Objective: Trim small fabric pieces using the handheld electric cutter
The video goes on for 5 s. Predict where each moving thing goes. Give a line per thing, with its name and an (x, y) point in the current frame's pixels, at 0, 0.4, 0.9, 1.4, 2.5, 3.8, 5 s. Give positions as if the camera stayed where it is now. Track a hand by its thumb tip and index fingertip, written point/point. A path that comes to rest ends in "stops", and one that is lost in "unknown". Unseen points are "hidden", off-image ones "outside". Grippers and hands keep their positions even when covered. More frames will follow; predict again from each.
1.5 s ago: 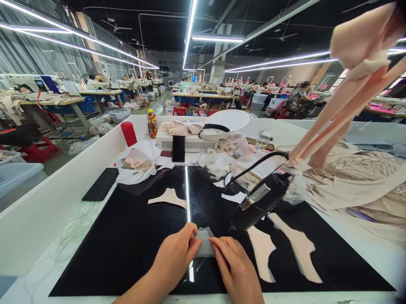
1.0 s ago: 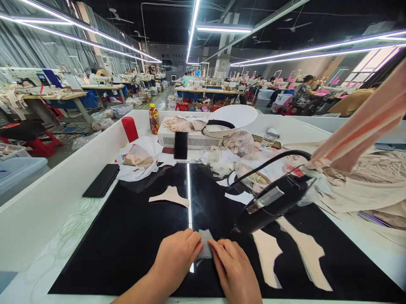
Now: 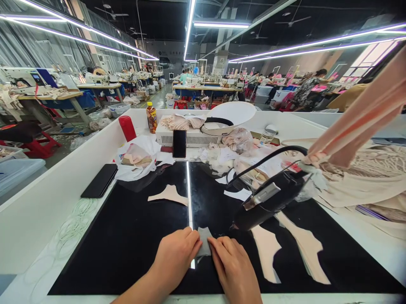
black handheld electric cutter: (269, 200) (269, 200) (269, 200) (269, 200) (260, 200) (244, 209) (239, 207)
thin translucent grey fabric piece: (204, 241) (204, 241) (207, 239) (208, 239) (216, 252) stops
left hand: (196, 240)/(195, 246) (195, 237)/(194, 244) (207, 247)/(211, 242) (208, 249)/(211, 241) (218, 263)/(213, 252) stops
right hand: (215, 248)/(209, 239) (213, 248)/(208, 240) (214, 250)/(209, 241) (215, 251)/(210, 241) (230, 200)/(250, 188) (218, 205)/(239, 192) (214, 203)/(232, 192)

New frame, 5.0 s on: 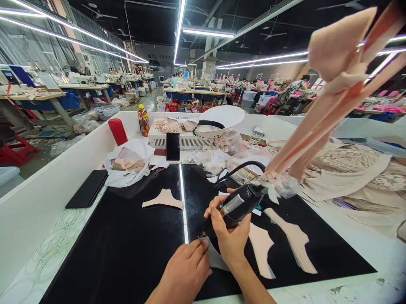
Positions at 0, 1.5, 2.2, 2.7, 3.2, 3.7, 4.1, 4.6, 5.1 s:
black handheld electric cutter: (236, 209) (289, 239) (289, 238) (296, 245) (293, 243) (269, 239) (236, 233) (221, 234) (224, 238)
thin translucent grey fabric piece: (213, 254) (212, 252) (212, 251) (213, 252) (212, 252) (206, 256) (189, 266) (182, 270) (182, 270)
left hand: (214, 266)/(211, 253) (207, 263)/(210, 256) (207, 264)/(210, 257) (207, 264)/(210, 257) (207, 265)/(211, 257) (190, 262)/(194, 252) (176, 277)/(181, 261) (168, 255)/(176, 253) (169, 255)/(177, 254)
right hand: (212, 206)/(228, 193) (257, 230)/(279, 218) (259, 231)/(282, 217) (265, 235)/(288, 223) (264, 235)/(285, 222) (239, 237)/(257, 221) (206, 237)/(224, 215) (192, 238)/(206, 217) (194, 245)/(207, 223)

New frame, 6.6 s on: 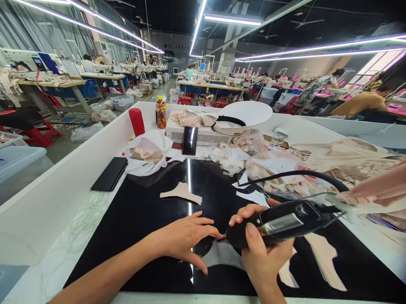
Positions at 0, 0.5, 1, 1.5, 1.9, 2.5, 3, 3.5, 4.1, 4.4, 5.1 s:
black handheld electric cutter: (279, 224) (276, 223) (273, 229) (267, 237) (266, 243) (312, 243) (291, 232) (283, 230) (281, 238) (290, 249) (299, 270)
thin translucent grey fabric piece: (220, 253) (220, 252) (217, 255) (211, 258) (206, 260) (213, 247) (214, 250) stops
left hand: (212, 281)/(224, 240) (211, 290)/(224, 240) (210, 293)/(225, 239) (209, 295)/(226, 237) (210, 296)/(228, 240) (200, 244)/(198, 246) (217, 279)/(224, 245) (215, 294)/(223, 242) (215, 293)/(223, 241) (215, 292)/(225, 242) (215, 290)/(225, 245)
right hand: (245, 218)/(270, 203) (242, 217)/(262, 204) (240, 222)/(258, 207) (235, 232)/(253, 212) (227, 241)/(245, 219) (273, 231)/(298, 216) (256, 224)/(280, 210) (250, 223)/(274, 211) (246, 230)/(271, 215) (252, 241)/(275, 222) (255, 260)/(276, 236)

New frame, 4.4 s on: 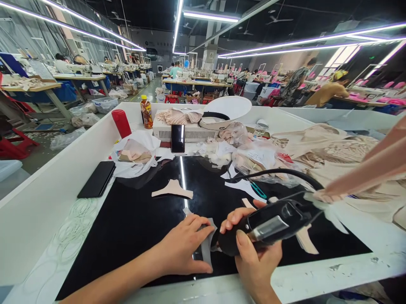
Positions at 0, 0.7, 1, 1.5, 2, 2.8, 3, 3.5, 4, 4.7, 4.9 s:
black handheld electric cutter: (266, 225) (273, 241) (275, 241) (299, 224) (267, 212) (267, 223) (267, 224) (272, 215) (269, 219) (259, 221) (260, 222)
thin translucent grey fabric piece: (207, 241) (206, 242) (208, 240) (216, 238) (216, 238) (214, 237) (214, 237) (219, 233) (216, 232) (210, 237) (209, 238)
left hand: (210, 278)/(216, 231) (210, 276)/(217, 233) (211, 272)/(217, 234) (208, 241)/(212, 246) (208, 247)/(216, 244) (206, 250)/(217, 241) (206, 250)/(217, 242) (205, 251)/(217, 249) (203, 255)/(217, 249) (207, 264)/(217, 250) (210, 266)/(217, 250)
right hand: (235, 224)/(254, 204) (238, 240)/(255, 216) (241, 237)/(258, 216) (266, 220)/(288, 203) (237, 211)/(257, 194) (237, 223)/(256, 204) (235, 223)/(254, 204) (242, 213)/(262, 198) (237, 219)/(257, 201) (231, 221)/(248, 203) (228, 224)/(247, 203)

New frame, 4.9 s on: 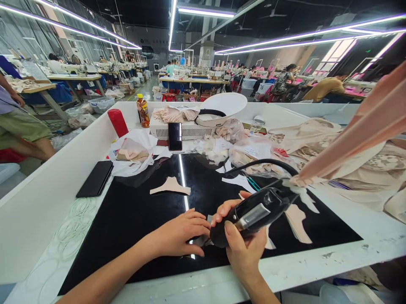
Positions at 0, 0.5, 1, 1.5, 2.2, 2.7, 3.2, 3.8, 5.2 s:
black handheld electric cutter: (252, 213) (255, 212) (279, 207) (272, 207) (281, 208) (275, 207) (284, 207) (279, 206) (268, 201)
thin translucent grey fabric piece: (207, 232) (208, 228) (212, 226) (212, 225) (213, 225) (213, 225) (213, 225) (211, 227) (208, 226)
left hand: (208, 259)/(214, 243) (210, 260)/(213, 244) (211, 254)/(220, 237) (211, 253)/(219, 238) (209, 251)/(218, 239) (209, 251)/(218, 240) (208, 250)/(218, 239) (203, 228)/(212, 224) (200, 224)/(206, 217)
right hand: (223, 216)/(241, 196) (227, 216)/(244, 196) (250, 205)/(273, 189) (243, 204)/(264, 190) (253, 204)/(278, 191) (247, 204)/(270, 191) (258, 203)/(281, 191) (256, 203)/(277, 193) (244, 201)/(260, 198)

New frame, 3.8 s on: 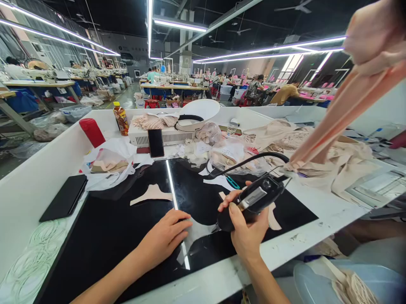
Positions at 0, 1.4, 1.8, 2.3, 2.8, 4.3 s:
black handheld electric cutter: (250, 201) (240, 202) (234, 204) (230, 206) (233, 206) (223, 177)
thin translucent grey fabric piece: (194, 231) (192, 230) (197, 231) (196, 229) (196, 228) (180, 222)
left hand: (186, 233)/(195, 227) (185, 230)/(190, 221) (190, 239)/(200, 232) (194, 248)/(203, 242) (193, 247)/(202, 242) (176, 218)/(175, 215)
right hand: (229, 200)/(245, 189) (217, 201)/(230, 196) (215, 203)/(228, 198) (213, 206)/(223, 203) (214, 206)/(226, 201) (186, 213)/(186, 216)

